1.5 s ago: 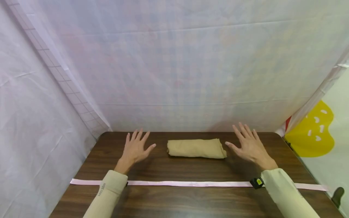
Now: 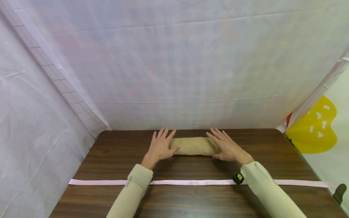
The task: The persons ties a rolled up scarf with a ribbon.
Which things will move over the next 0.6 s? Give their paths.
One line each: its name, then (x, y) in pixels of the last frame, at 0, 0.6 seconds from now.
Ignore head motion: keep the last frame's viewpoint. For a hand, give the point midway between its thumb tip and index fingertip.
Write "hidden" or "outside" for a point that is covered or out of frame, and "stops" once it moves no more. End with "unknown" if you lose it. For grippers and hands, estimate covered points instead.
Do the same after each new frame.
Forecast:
left hand: (182, 137) (190, 141)

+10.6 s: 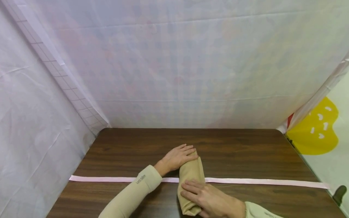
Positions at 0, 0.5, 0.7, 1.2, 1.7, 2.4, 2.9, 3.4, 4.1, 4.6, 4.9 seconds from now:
left hand: (198, 156) (197, 156) (197, 156) (197, 156) (196, 156) (193, 154) (185, 149) (176, 149) (170, 157) (166, 166) (164, 171)
right hand: (193, 199) (189, 204) (187, 206) (186, 207) (186, 208) (187, 209) (192, 186) (206, 167) (220, 162) (221, 173) (221, 175)

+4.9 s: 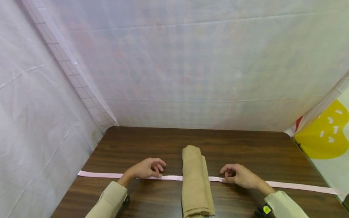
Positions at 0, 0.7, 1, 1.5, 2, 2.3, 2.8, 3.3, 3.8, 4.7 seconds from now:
left hand: (169, 169) (168, 173) (167, 173) (167, 175) (165, 173) (166, 173) (166, 174) (165, 174) (167, 169) (178, 160)
right hand: (225, 175) (225, 177) (226, 178) (227, 180) (229, 179) (228, 179) (229, 178) (229, 175) (229, 171) (224, 162)

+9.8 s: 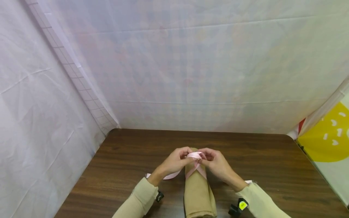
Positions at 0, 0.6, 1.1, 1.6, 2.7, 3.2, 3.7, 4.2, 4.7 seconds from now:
left hand: (200, 158) (199, 154) (193, 153) (190, 151) (175, 148) (168, 144) (156, 143) (147, 144) (139, 143)
right hand: (202, 156) (203, 154) (205, 153) (207, 153) (222, 148) (228, 144) (239, 143) (251, 145) unknown

